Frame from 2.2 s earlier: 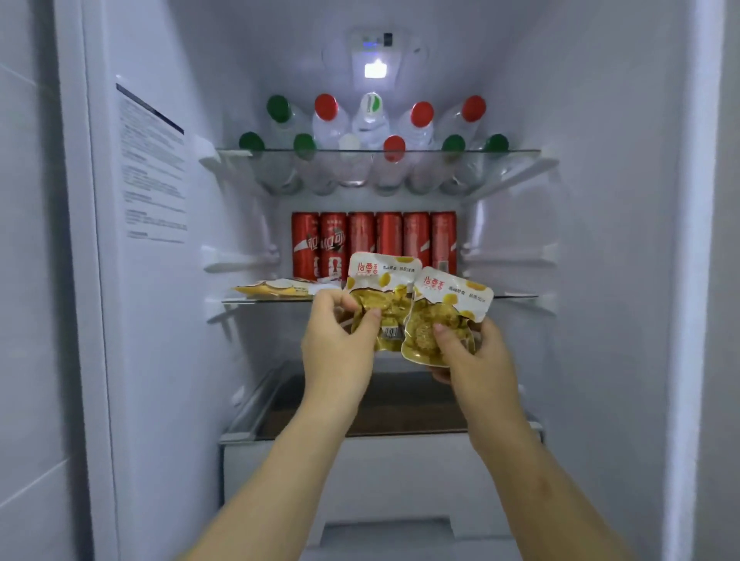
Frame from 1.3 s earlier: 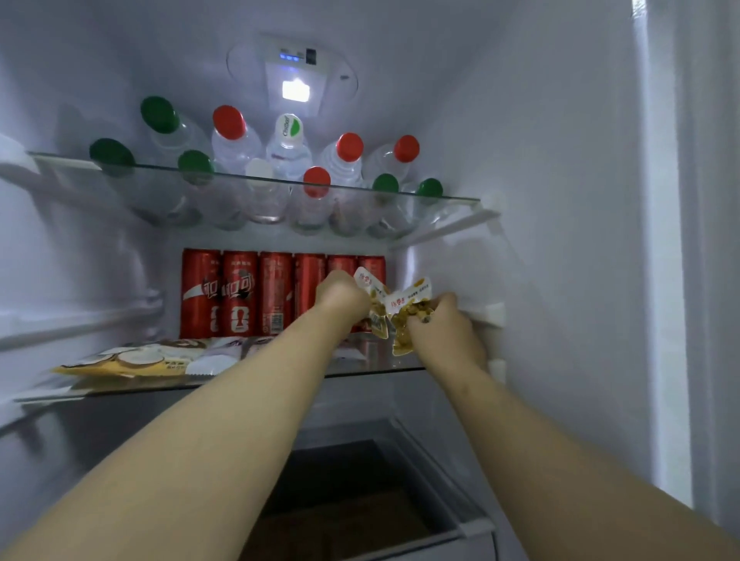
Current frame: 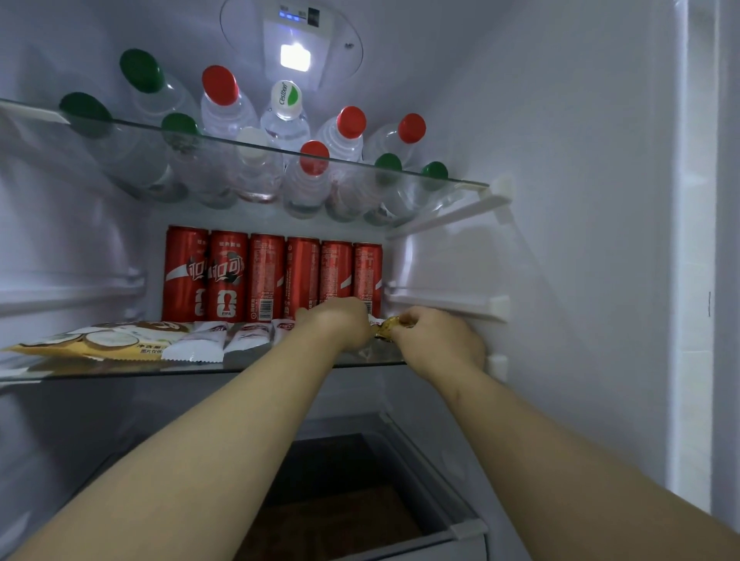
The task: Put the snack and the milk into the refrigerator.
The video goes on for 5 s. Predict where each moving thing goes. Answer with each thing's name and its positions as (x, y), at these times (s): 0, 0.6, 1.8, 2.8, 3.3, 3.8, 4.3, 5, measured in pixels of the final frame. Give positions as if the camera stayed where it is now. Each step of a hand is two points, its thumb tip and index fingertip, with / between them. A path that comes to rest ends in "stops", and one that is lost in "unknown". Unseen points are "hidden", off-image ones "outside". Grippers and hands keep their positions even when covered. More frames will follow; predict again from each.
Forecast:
right hand: (394, 319)/(395, 317) (410, 335)/(419, 308) unknown

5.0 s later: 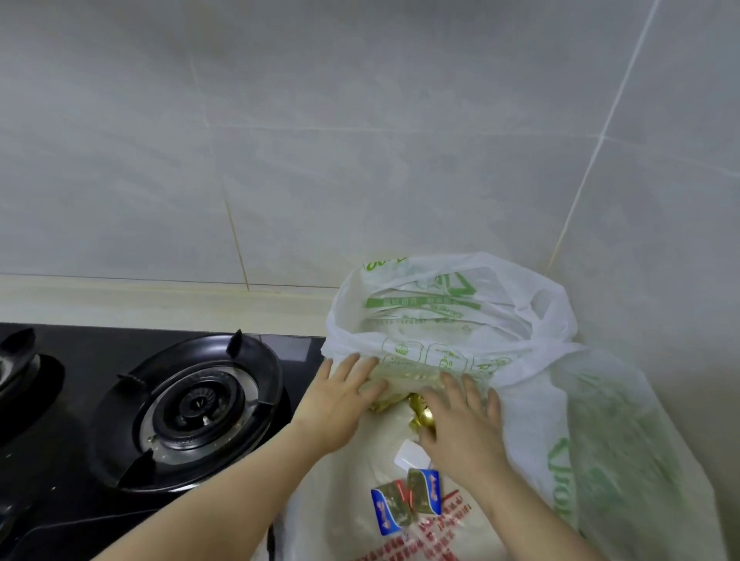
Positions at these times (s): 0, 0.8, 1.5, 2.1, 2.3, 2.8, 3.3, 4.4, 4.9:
gold foil-wrapped snack: (382, 404) (382, 404) (382, 404) (382, 416) (389, 426) (383, 433) (353, 396) (111, 448) hidden
gold foil-wrapped snack: (422, 413) (422, 413) (422, 413) (421, 429) (423, 433) (420, 442) (401, 409) (190, 414) hidden
left hand: (330, 437)/(368, 396) (386, 403)/(405, 363) (369, 451)/(375, 429) (369, 423)/(367, 396) (374, 438)/(374, 405) (387, 461)/(376, 413) (380, 422)/(354, 410) (88, 414)/(135, 408) unknown
right hand: (418, 414)/(417, 373) (408, 436)/(423, 374) (411, 440)/(420, 403) (406, 445)/(430, 400) (417, 448)/(426, 409) (412, 440)/(417, 418) (403, 426)/(404, 418) (206, 407)/(219, 414) unknown

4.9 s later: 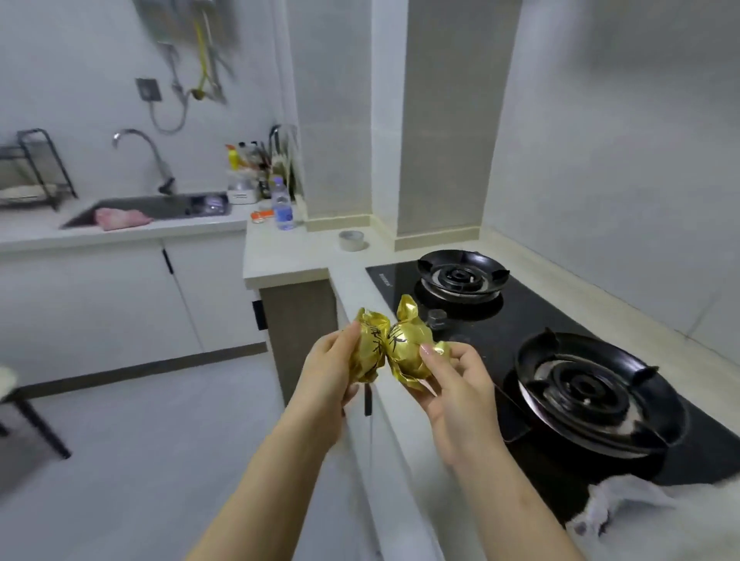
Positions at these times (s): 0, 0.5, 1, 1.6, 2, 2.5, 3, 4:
gold foil-wrapped snack: (368, 346) outside hidden hidden hidden outside outside outside
gold foil-wrapped snack: (410, 345) outside hidden hidden hidden outside outside outside
left hand: (356, 319)/(368, 333) outside unknown
right hand: (418, 349)/(425, 352) outside unknown

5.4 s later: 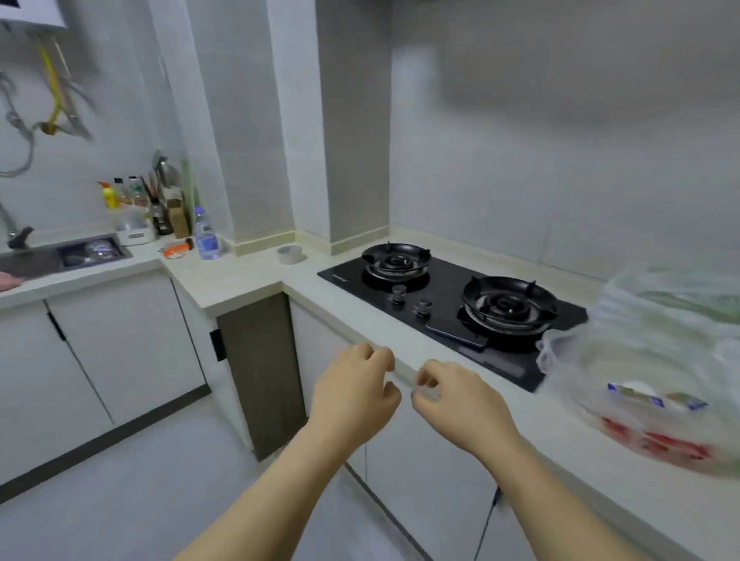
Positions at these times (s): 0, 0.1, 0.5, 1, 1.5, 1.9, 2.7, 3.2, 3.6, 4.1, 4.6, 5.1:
small blue and gold butter pack: (622, 391) (622, 391) (622, 391) (622, 391) (622, 391) (631, 401) (613, 392) (613, 380) (617, 353) (593, 305) (528, 277) (433, 296)
small blue and gold butter pack: (649, 399) (649, 399) (649, 399) (649, 399) (653, 395) (649, 404) (642, 402) (642, 406) (648, 383) (634, 318) (560, 282) (465, 289)
left hand: (396, 365)/(397, 347) (441, 368)/(441, 351) (575, 381)/(577, 364) (618, 366)/(625, 369) (632, 390)/(635, 378) (630, 402)/(629, 383) (618, 395)/(613, 378) (619, 377)/(617, 370) (621, 354)/(623, 345) (594, 303)/(598, 297) (529, 272)/(532, 266) (435, 286)/(436, 281)
right hand: (414, 380)/(413, 374) (459, 382)/(457, 377) (600, 398)/(593, 387) (655, 381)/(651, 380) (657, 401)/(654, 395) (659, 417)/(654, 402) (643, 403)/(641, 387) (642, 400)/(644, 396) (654, 377)/(640, 367) (633, 319)/(625, 297) (552, 283)/(556, 262) (459, 291)/(456, 275)

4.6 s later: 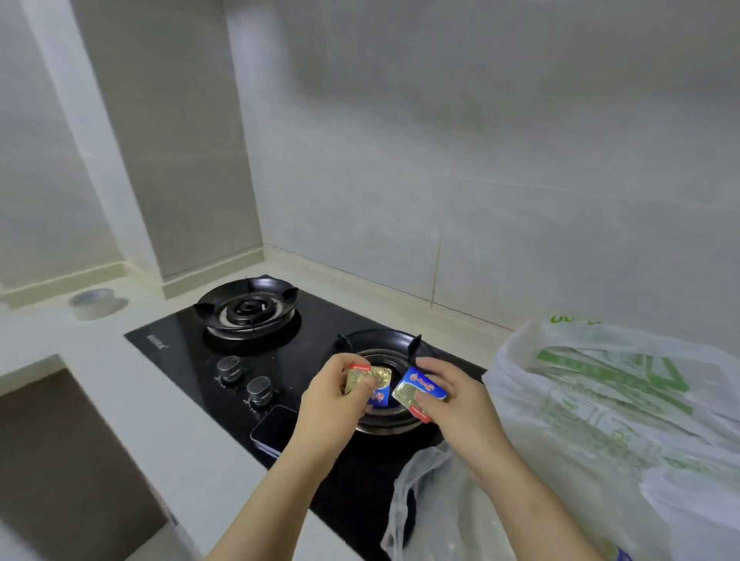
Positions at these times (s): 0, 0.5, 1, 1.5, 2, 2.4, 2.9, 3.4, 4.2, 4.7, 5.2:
small blue and gold butter pack: (369, 385) (92, 525) hidden hidden hidden hidden hidden hidden hidden hidden hidden
small blue and gold butter pack: (419, 393) (185, 486) hidden hidden hidden hidden hidden hidden hidden hidden hidden
left hand: (372, 375)/(374, 367) (106, 493)/(97, 487) unknown
right hand: (410, 390)/(412, 358) (177, 487)/(159, 458) unknown

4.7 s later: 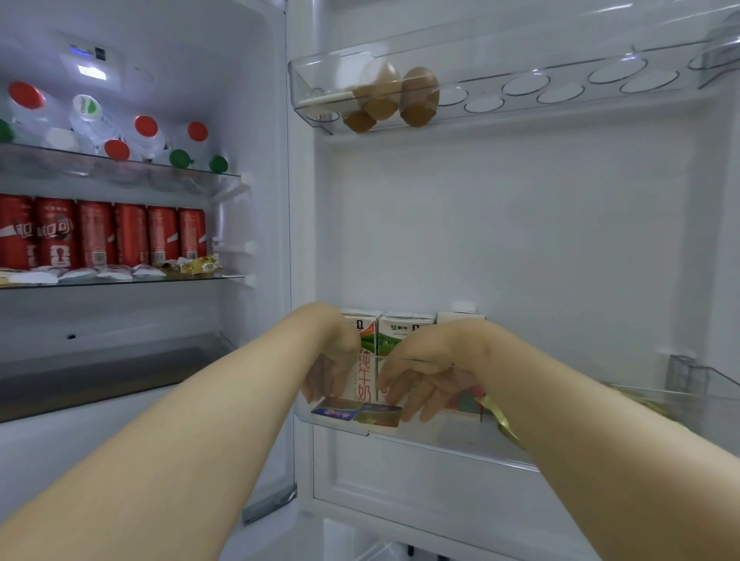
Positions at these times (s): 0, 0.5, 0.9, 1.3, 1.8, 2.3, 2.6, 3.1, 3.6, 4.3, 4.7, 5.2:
left hand: (331, 372)/(335, 385) (334, 370)/(333, 381) (366, 333)/(353, 345) (481, 288)/(476, 294) unknown
right hand: (383, 383)/(378, 393) (379, 371)/(381, 383) (381, 329)/(382, 329) (527, 310)/(524, 298) unknown

